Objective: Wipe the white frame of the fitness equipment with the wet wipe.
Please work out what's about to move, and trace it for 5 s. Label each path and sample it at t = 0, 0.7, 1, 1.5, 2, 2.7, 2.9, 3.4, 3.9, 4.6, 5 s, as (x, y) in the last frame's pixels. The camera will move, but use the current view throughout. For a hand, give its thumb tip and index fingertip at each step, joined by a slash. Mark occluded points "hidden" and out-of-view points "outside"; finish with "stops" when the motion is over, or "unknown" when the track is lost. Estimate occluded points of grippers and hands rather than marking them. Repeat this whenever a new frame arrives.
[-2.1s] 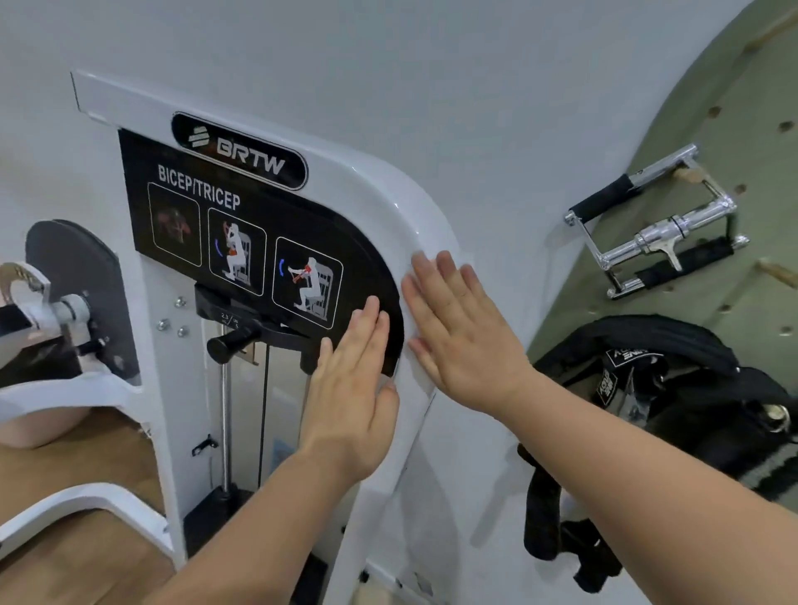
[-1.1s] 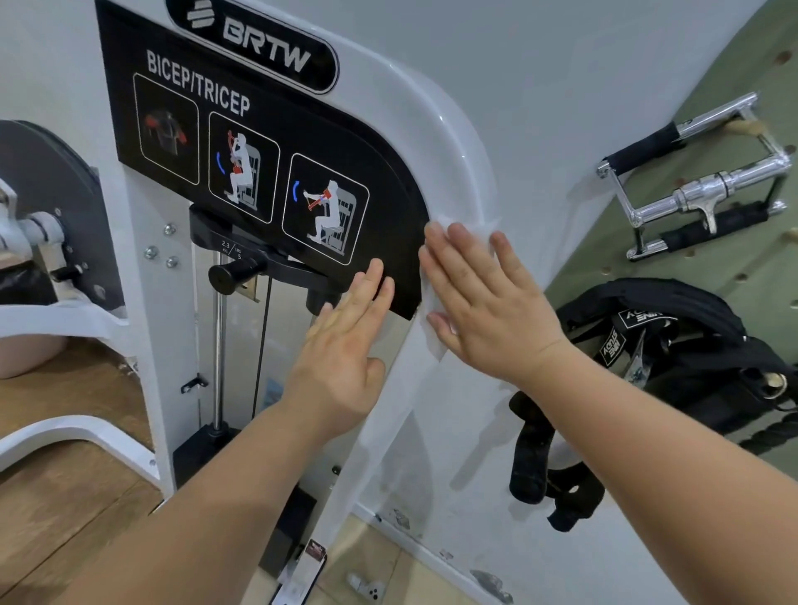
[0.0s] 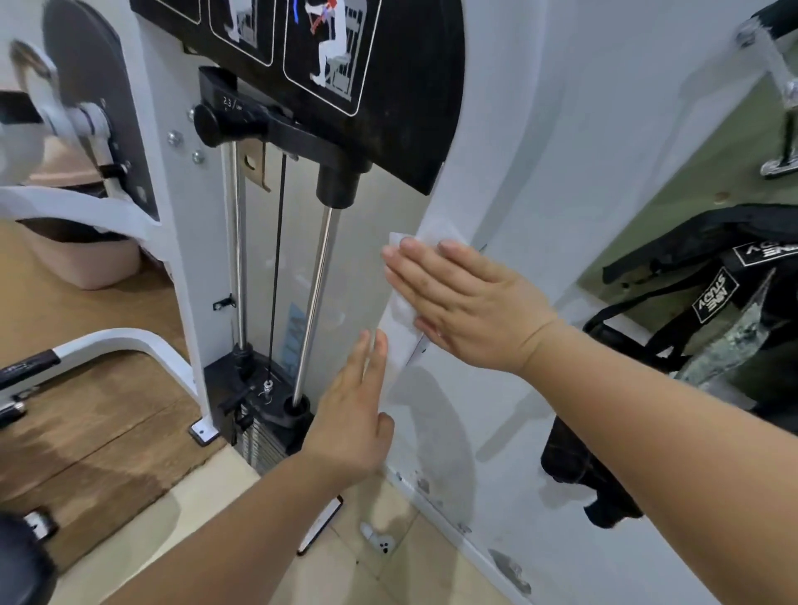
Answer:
white wet wipe: (421, 272) (400, 315) (373, 367) (352, 418) (336, 454) (326, 470) (334, 461) (328, 472) (327, 481) (310, 503) (309, 503)
left hand: (384, 406)/(377, 330) (348, 441)/(361, 387) (341, 444)/(353, 399) (333, 489)/(336, 442) (322, 509)/(325, 465) (308, 503)/(315, 468) (308, 500)/(316, 468) (295, 501)/(307, 476) (289, 498)/(298, 465) (273, 512)/(284, 476) (284, 540)/(296, 508)
right hand: (419, 301)/(394, 248) (395, 331)/(379, 292) (371, 386)/(356, 354) (354, 429)/(340, 404) (337, 465)/(323, 443) (327, 480)/(313, 460) (323, 475)/(318, 450) (321, 483)/(313, 464) (324, 495)/(313, 473) (308, 525)/(301, 496) (316, 519)/(306, 495)

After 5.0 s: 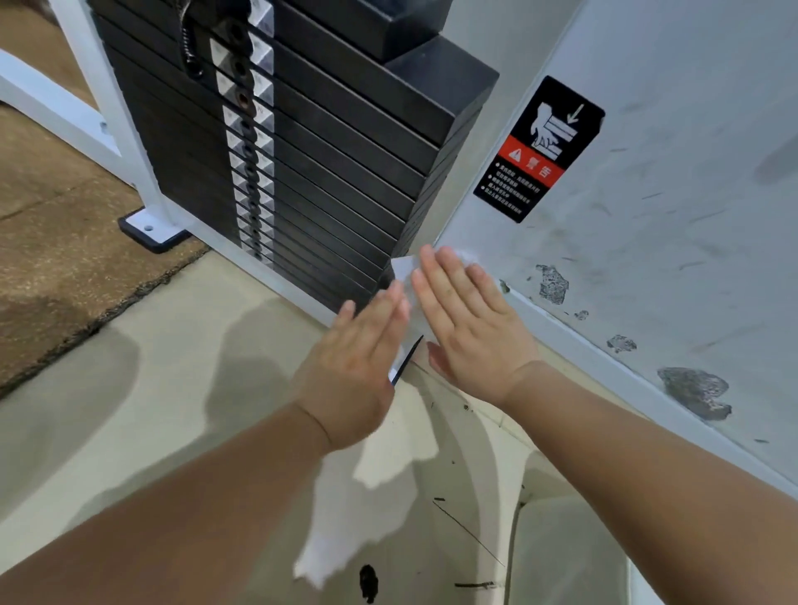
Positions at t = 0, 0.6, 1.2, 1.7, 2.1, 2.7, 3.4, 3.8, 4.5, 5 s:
white wet wipe: (424, 284) (439, 270) (421, 287) (383, 343) (387, 343) (369, 348) (419, 303) (481, 149) hidden hidden
left hand: (377, 366)/(394, 301) (501, 314)/(452, 248) (529, 288)/(449, 235) (464, 343)/(389, 332) (480, 343)/(394, 329) (446, 364)/(376, 360) (554, 323)/(443, 268) (635, 236)/(580, 66) unknown
right hand: (436, 324)/(423, 258) (554, 275)/(500, 209) (531, 246)/(453, 197) (517, 243)/(445, 196) (477, 306)/(418, 240) (462, 324)/(402, 271) (590, 259)/(547, 146) (795, 47)/outside unknown

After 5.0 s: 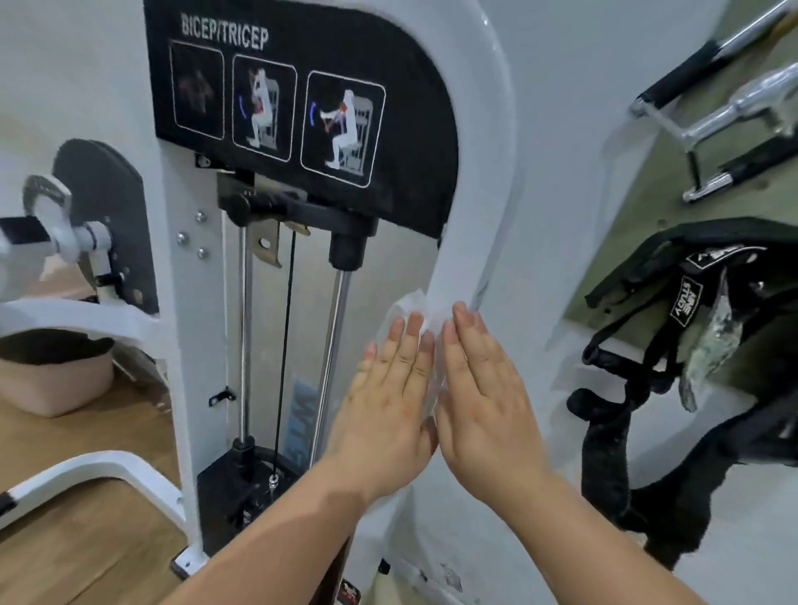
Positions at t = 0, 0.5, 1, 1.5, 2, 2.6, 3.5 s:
white wet wipe: (407, 331) (159, 201) (141, 174) (130, 159) (111, 107) (107, 69) (126, 23)
left hand: (432, 409)/(420, 332) (188, 313)/(178, 210) (200, 248)/(156, 175) (201, 192)/(137, 127) (177, 139)/(133, 77) (151, 84)/(144, 52) (151, 52)/(145, 16)
right hand: (450, 386)/(453, 319) (255, 260)/(250, 171) (200, 187)/(230, 150) (189, 169)/(218, 137) (172, 120)/(182, 56) (163, 104)/(167, 31) (168, 106)/(168, 22)

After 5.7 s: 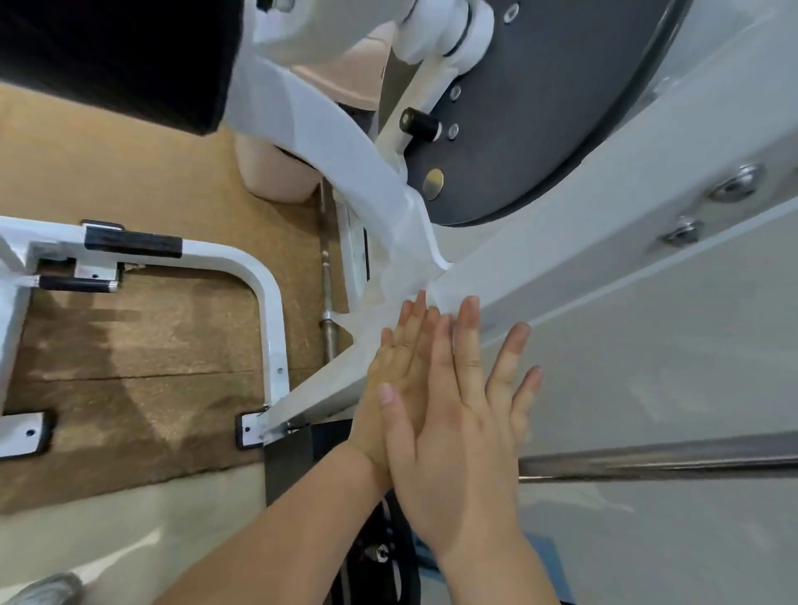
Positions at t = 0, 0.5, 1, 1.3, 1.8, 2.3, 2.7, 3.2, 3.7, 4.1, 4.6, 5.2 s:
white wet wipe: hidden hidden (329, 365) (315, 373) (282, 398) (274, 397) (256, 424) (255, 416) (259, 425) (279, 393) (325, 364) (429, 285)
right hand: (392, 381)/(452, 314) (375, 393)/(421, 335) (370, 421)/(398, 360) (350, 434)/(356, 378) (297, 436)/(309, 377) (289, 445)/(293, 386) (284, 455)/(286, 400) (283, 453)/(285, 400) (290, 446)/(286, 400) (302, 439)/(299, 369) (361, 401)/(365, 339) (448, 391)/(458, 299)

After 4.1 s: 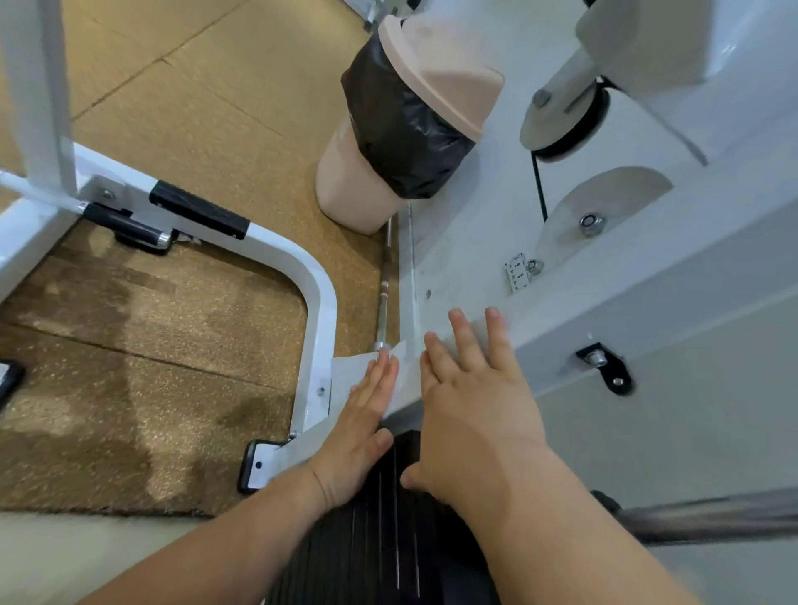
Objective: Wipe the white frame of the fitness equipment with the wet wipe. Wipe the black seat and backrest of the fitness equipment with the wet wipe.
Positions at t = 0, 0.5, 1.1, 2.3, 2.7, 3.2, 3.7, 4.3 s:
white wet wipe: (364, 374) (503, 292) outside hidden hidden hidden hidden hidden
left hand: (396, 415)/(391, 352) (565, 391)/(544, 283) outside unknown
right hand: (399, 448)/(412, 334) (586, 350)/(646, 205) outside unknown

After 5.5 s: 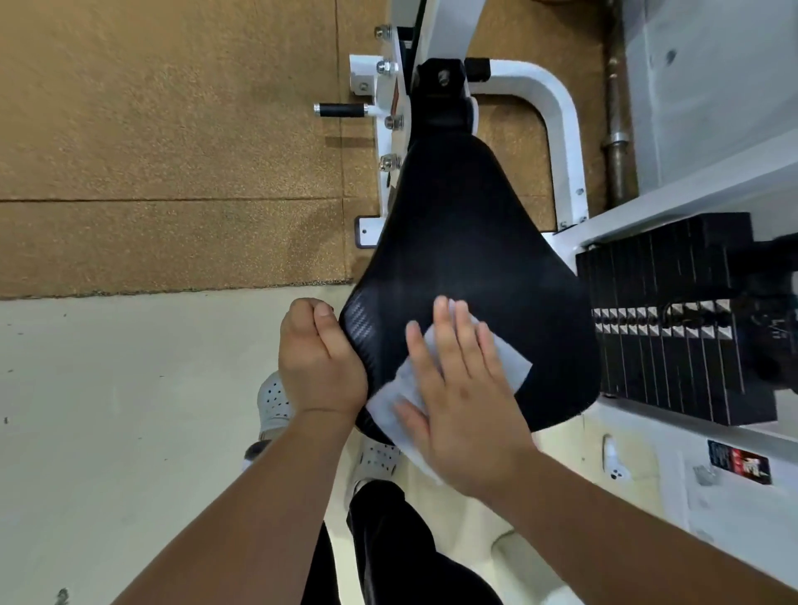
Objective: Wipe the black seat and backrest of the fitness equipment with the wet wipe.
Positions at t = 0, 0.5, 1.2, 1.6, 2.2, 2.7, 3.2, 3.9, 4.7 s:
white wet wipe: (446, 384) (438, 181) (423, 238) (493, 384) (532, 396) (438, 204) (436, 179) (489, 263) (483, 388)
left hand: (317, 308)/(330, 320) (315, 309)/(331, 321) (296, 342)/(340, 350) (356, 304)/(348, 299) (432, 269)/(420, 242) (429, 256)/(411, 232) (428, 260)/(404, 243) (435, 255)/(402, 222) (442, 255)/(407, 224)
right hand: (402, 392)/(421, 322) (378, 168)/(437, 103) (366, 226)/(426, 161) (444, 398)/(476, 332) (502, 400)/(533, 336) (417, 189)/(450, 127) (417, 156)/(447, 98) (466, 248)/(503, 184) (428, 401)/(463, 323)

